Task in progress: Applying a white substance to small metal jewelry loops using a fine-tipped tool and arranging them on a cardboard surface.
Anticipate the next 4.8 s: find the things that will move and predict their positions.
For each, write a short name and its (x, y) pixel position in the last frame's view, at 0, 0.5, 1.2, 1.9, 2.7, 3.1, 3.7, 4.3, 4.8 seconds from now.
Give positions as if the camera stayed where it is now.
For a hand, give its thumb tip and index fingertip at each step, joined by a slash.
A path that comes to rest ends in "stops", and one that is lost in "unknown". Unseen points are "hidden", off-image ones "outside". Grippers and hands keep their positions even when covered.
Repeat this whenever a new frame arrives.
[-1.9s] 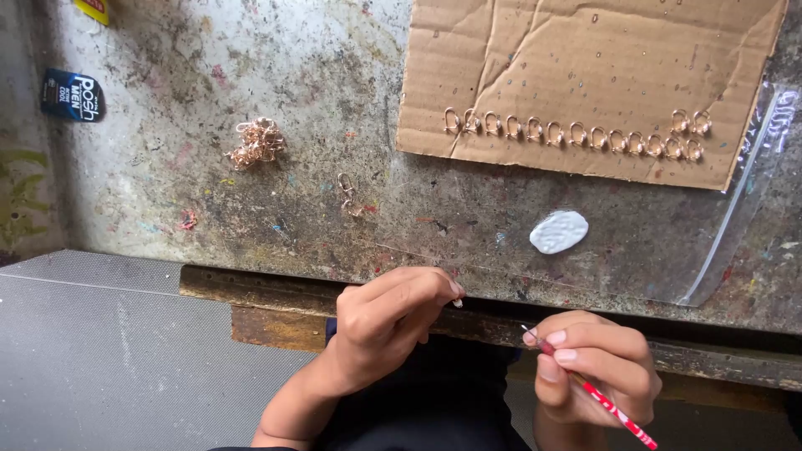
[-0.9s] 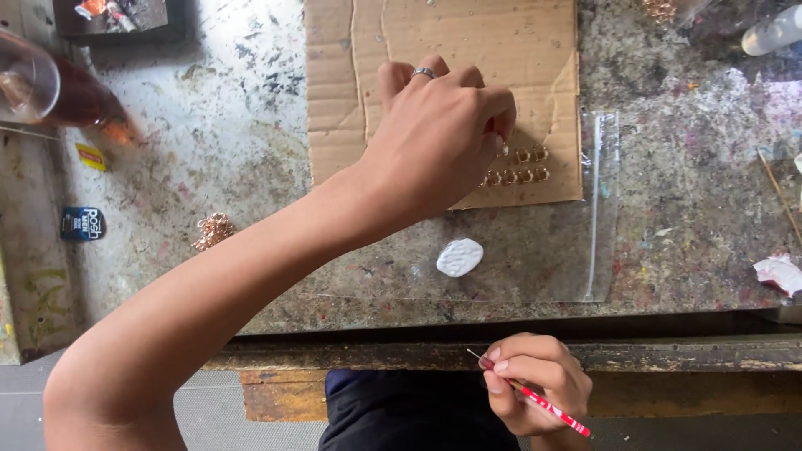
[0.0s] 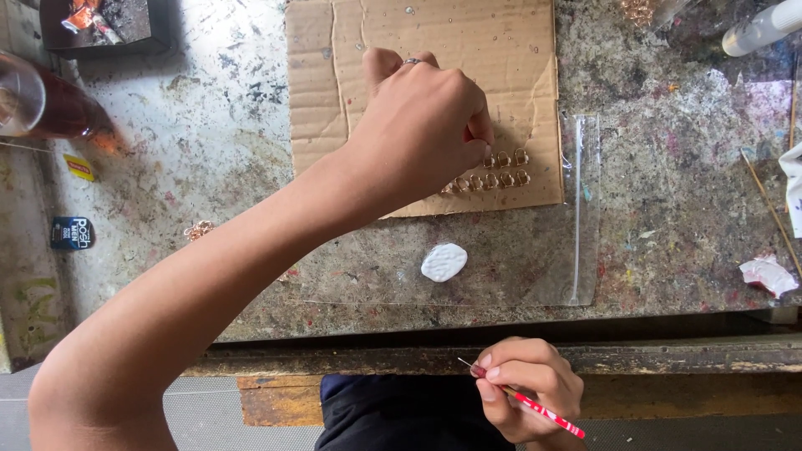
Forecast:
red fine-tipped applicator tool: (525, 400) (524, 398) (515, 382) (485, 349) (479, 305) (475, 310) (471, 316) (473, 315) (477, 319)
small rose-gold jewelry loop: (289, 274) (289, 274) (287, 275) (333, 307) (381, 341) stops
left hand: (465, 144)/(474, 155) (467, 142)/(478, 152) (268, 279)/(260, 264) (336, 364)/(344, 351) (360, 341)/(356, 341) stops
right hand: (485, 376)/(493, 375) (486, 375)/(494, 373) (483, 359)/(491, 361) (464, 331)/(479, 329) (460, 288)/(473, 296) (458, 289)/(469, 302) (455, 299)/(466, 308) (456, 296)/(467, 308) (459, 307)/(474, 314)

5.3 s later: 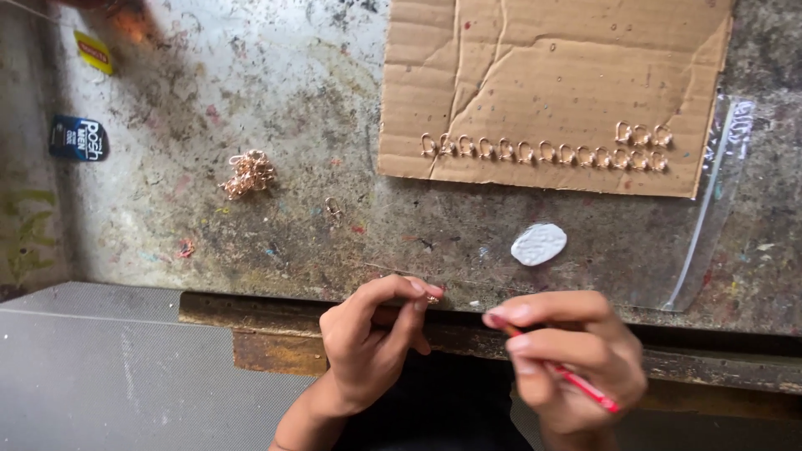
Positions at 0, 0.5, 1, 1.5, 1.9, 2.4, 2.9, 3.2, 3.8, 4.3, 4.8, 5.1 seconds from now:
red fine-tipped applicator tool: (551, 363) (506, 358) (496, 355) (528, 371) (581, 334) (576, 332) (576, 332) (600, 354) (504, 353) stops
right hand: (516, 345)/(514, 344) (460, 321)/(472, 329) (455, 323)/(467, 328) (489, 342)/(523, 356) (551, 290)/(568, 313) (546, 293)/(560, 310) (544, 296)/(560, 311) (565, 321)/(598, 332) (457, 317)/(467, 326) stops

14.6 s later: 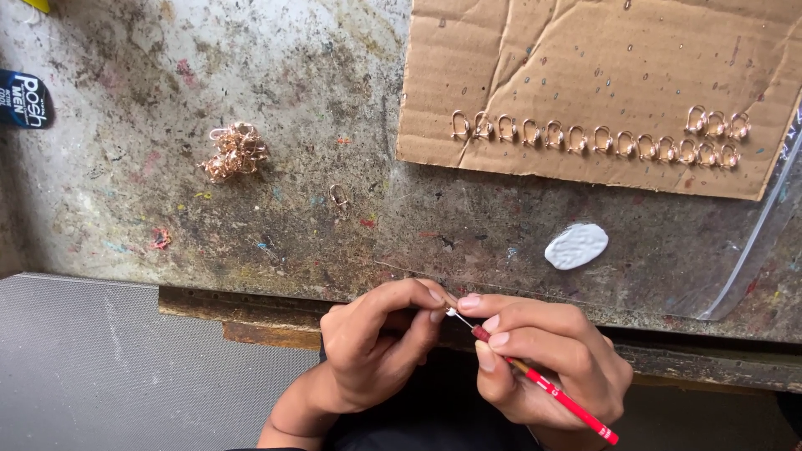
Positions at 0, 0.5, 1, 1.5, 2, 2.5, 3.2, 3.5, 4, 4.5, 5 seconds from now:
red fine-tipped applicator tool: (538, 378) (534, 375) (574, 392) (652, 345) (647, 336) (551, 384) (541, 373) (542, 373) (535, 380) stops
right hand: (482, 340)/(496, 342) (482, 338)/(493, 337) (527, 352)/(542, 356) (603, 299)/(615, 307) (600, 289)/(603, 300) (494, 353)/(508, 357) (490, 335)/(500, 340) (491, 337)/(500, 342) (486, 344)/(500, 347) (486, 348)/(500, 347) (481, 350)/(499, 350)

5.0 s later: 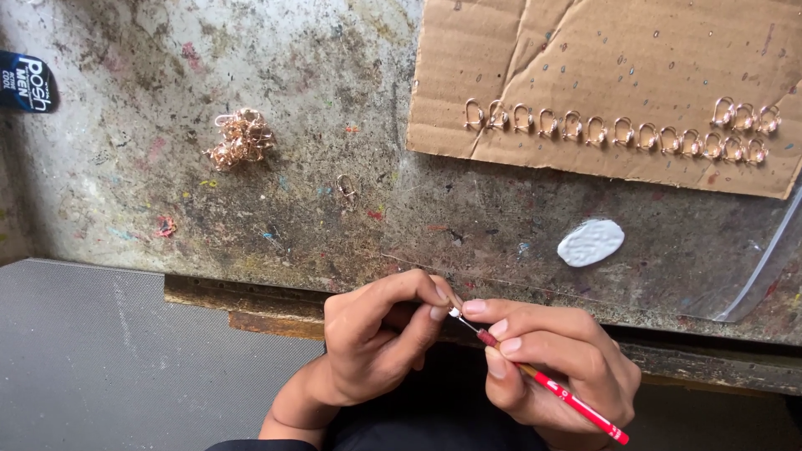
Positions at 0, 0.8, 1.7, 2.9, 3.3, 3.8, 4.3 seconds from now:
right hand: (491, 347)/(509, 348) (492, 351)/(507, 349) (494, 350)/(510, 349) (492, 353)/(510, 351) (490, 352)/(507, 348) (492, 353)/(510, 351) (504, 358)/(518, 355)

